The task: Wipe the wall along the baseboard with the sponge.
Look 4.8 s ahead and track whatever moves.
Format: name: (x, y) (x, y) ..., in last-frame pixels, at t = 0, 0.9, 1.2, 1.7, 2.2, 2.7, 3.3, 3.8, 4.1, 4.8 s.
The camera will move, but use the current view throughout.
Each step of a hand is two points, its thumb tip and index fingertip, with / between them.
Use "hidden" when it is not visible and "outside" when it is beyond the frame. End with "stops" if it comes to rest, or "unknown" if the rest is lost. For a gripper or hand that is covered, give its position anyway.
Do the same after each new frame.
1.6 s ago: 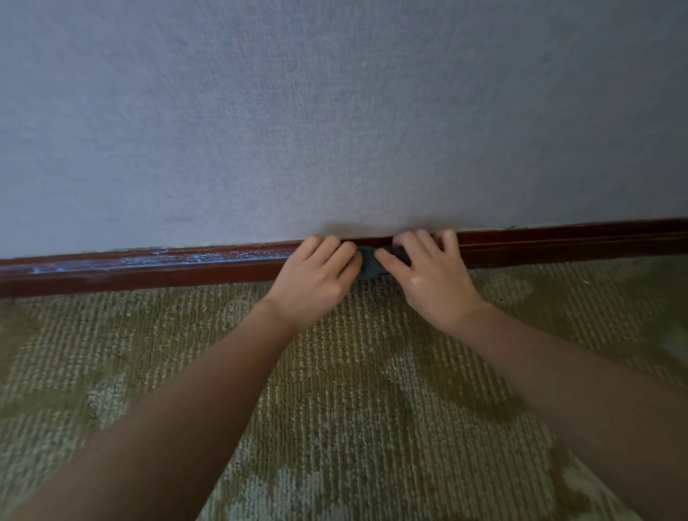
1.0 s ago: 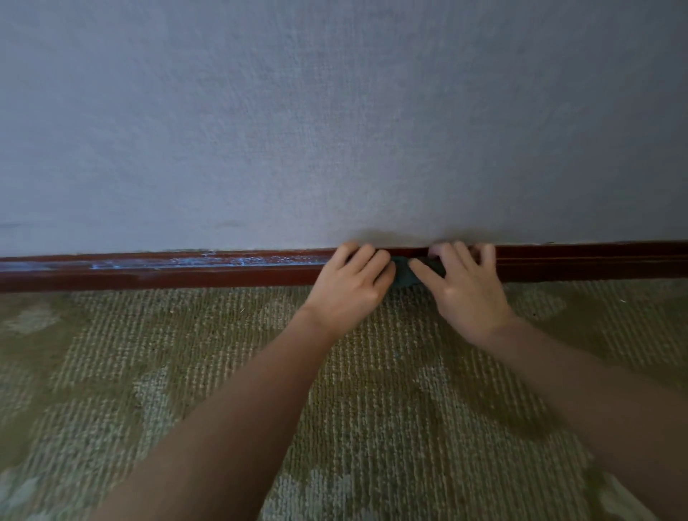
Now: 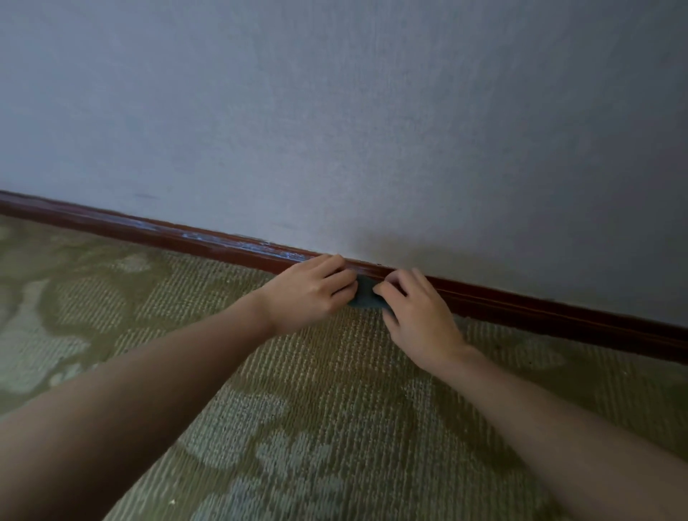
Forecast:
dark green sponge: (364, 291) (355, 272) (358, 280) (358, 280) (378, 286) (373, 284) (349, 276) (356, 280) (335, 276) (306, 282)
left hand: (344, 285)/(343, 287) (334, 280)/(342, 271) (331, 281)/(342, 278) (334, 277)/(346, 268) (350, 282)/(361, 279) (349, 279)/(361, 275) (323, 269)/(335, 262) (332, 274)/(345, 268) (314, 268)/(323, 262) (285, 270)/(290, 268)
right hand: (388, 316)/(382, 295) (370, 274)/(373, 280) (383, 300)/(376, 279) (380, 297)/(372, 278) (402, 305)/(394, 280) (398, 306)/(392, 279) (374, 296)/(367, 273) (379, 303)/(373, 274) (360, 295)/(355, 269) (335, 311)/(326, 283)

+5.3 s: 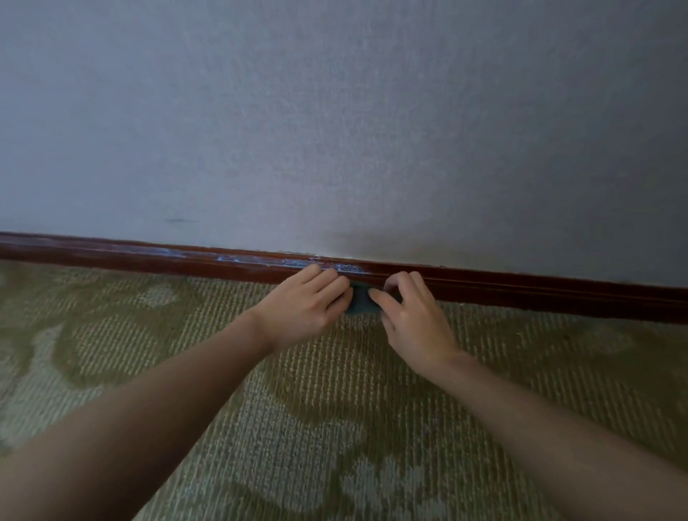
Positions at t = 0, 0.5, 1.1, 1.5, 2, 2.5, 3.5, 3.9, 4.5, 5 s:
dark green sponge: (361, 300) (338, 284) (362, 279) (368, 280) (379, 283) (364, 280) (378, 282) (365, 279) (330, 276) (328, 276)
left hand: (339, 294)/(343, 285) (306, 276)/(319, 272) (338, 274)/(347, 267) (347, 272)/(355, 268) (355, 281)/(366, 274) (337, 281)/(348, 272) (352, 277)/(364, 271) (334, 275)/(347, 267) (305, 277)/(317, 267) (300, 280)/(312, 271)
right hand: (391, 324)/(382, 296) (376, 313)/(363, 284) (387, 286)/(380, 271) (383, 295)/(377, 275) (408, 296)/(396, 272) (394, 299)/(380, 271) (403, 301)/(393, 274) (392, 297)/(382, 272) (358, 298)/(346, 269) (358, 304)/(345, 271)

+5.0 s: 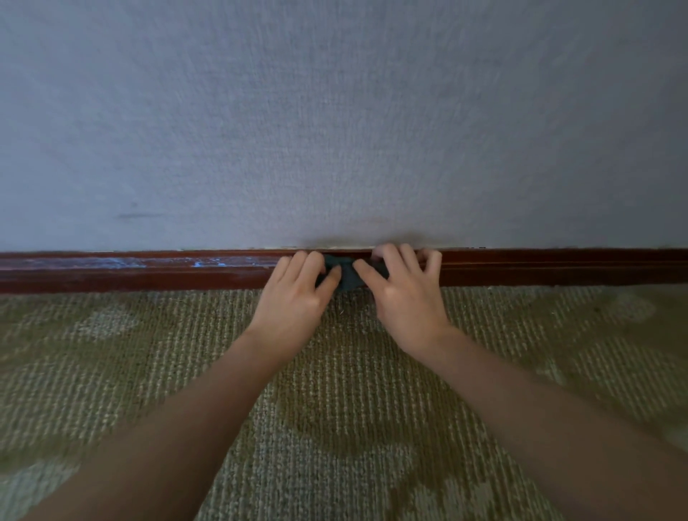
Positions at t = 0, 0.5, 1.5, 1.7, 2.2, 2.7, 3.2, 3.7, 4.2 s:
dark green sponge: (347, 273) (401, 274) (360, 276) (357, 275) (381, 277) (407, 276) (329, 271) (324, 273) (334, 276)
left hand: (316, 281)/(326, 268) (375, 283)/(381, 270) (327, 288)/(338, 269) (326, 280)/(333, 264) (348, 290)/(358, 271) (371, 305)/(385, 277) (273, 307)/(295, 267) (280, 306)/(297, 274) (303, 288)/(313, 274)
right hand: (385, 302)/(368, 264) (435, 291)/(420, 260) (392, 300)/(378, 264) (396, 298)/(378, 261) (421, 300)/(399, 263) (445, 306)/(425, 263) (366, 291)/(342, 250) (366, 301)/(347, 268) (381, 300)/(357, 264)

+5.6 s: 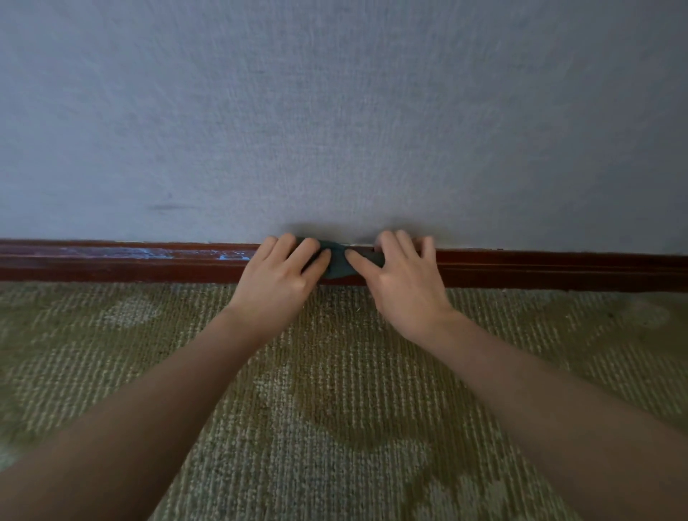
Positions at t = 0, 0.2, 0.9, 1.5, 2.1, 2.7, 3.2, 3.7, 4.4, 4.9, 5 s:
dark green sponge: (339, 261) (338, 263) (342, 272) (354, 274) (332, 270) (303, 269) (309, 267) (297, 267) (329, 268) (327, 262) (338, 263)
left hand: (305, 267)/(315, 252) (306, 268)/(317, 253) (318, 277)/(325, 261) (324, 278)/(331, 268) (303, 267)/(309, 260) (273, 271)/(282, 262) (277, 272)/(288, 264) (269, 270)/(277, 262) (295, 275)/(305, 263) (298, 261)/(305, 253) (308, 265)/(316, 256)
right hand: (381, 283)/(358, 247) (385, 290)/(357, 247) (367, 291)/(355, 258) (386, 297)/(380, 260) (366, 286)/(353, 256) (340, 285)/(325, 258) (350, 281)/(331, 254) (330, 273)/(319, 252) (371, 290)/(354, 255) (359, 279)/(347, 251) (370, 276)/(358, 251)

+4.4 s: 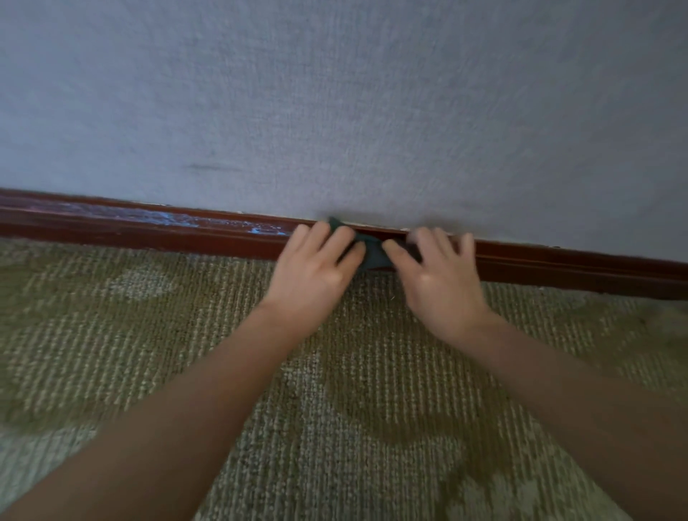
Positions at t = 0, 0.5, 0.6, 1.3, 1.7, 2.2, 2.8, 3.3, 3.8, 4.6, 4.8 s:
dark green sponge: (373, 252) (373, 246) (384, 248) (409, 255) (377, 273) (353, 307) (288, 270) (300, 241) (300, 239) (309, 243) (303, 242)
left hand: (340, 257)/(348, 245) (345, 243)/(350, 233) (354, 248)/(361, 238) (358, 277)/(380, 252) (345, 277)/(349, 268) (278, 321)/(309, 306) (216, 280)/(241, 257) (230, 268)/(249, 248) (251, 244)/(271, 244) (265, 244)/(285, 240) (258, 241)/(278, 236)
right hand: (414, 279)/(400, 240) (404, 266)/(395, 235) (415, 264)/(407, 236) (443, 275)/(436, 243) (412, 294)/(401, 263) (376, 314)/(366, 288) (305, 267)/(319, 258) (330, 245)/(335, 246) (336, 255)/(328, 233) (355, 274)/(334, 236) (345, 270)/(326, 235)

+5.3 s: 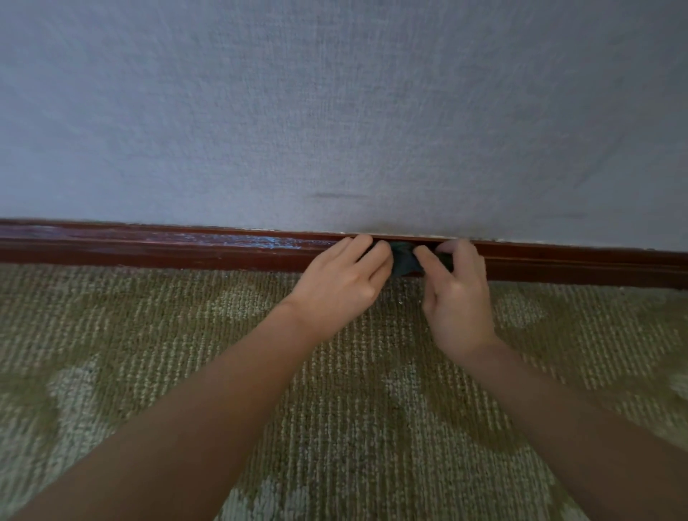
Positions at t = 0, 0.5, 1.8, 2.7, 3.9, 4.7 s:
dark green sponge: (403, 258) (411, 259) (375, 256) (362, 257) (382, 258) (381, 258)
left hand: (370, 261)/(377, 255) (383, 266)/(388, 263) (347, 259)/(350, 252) (331, 259)/(338, 249) (354, 262)/(359, 253) (349, 265)/(354, 255)
right hand: (440, 283)/(426, 248) (451, 279)/(436, 247) (409, 276)/(399, 245) (400, 272)/(385, 244) (429, 272)/(411, 243) (421, 287)/(408, 254)

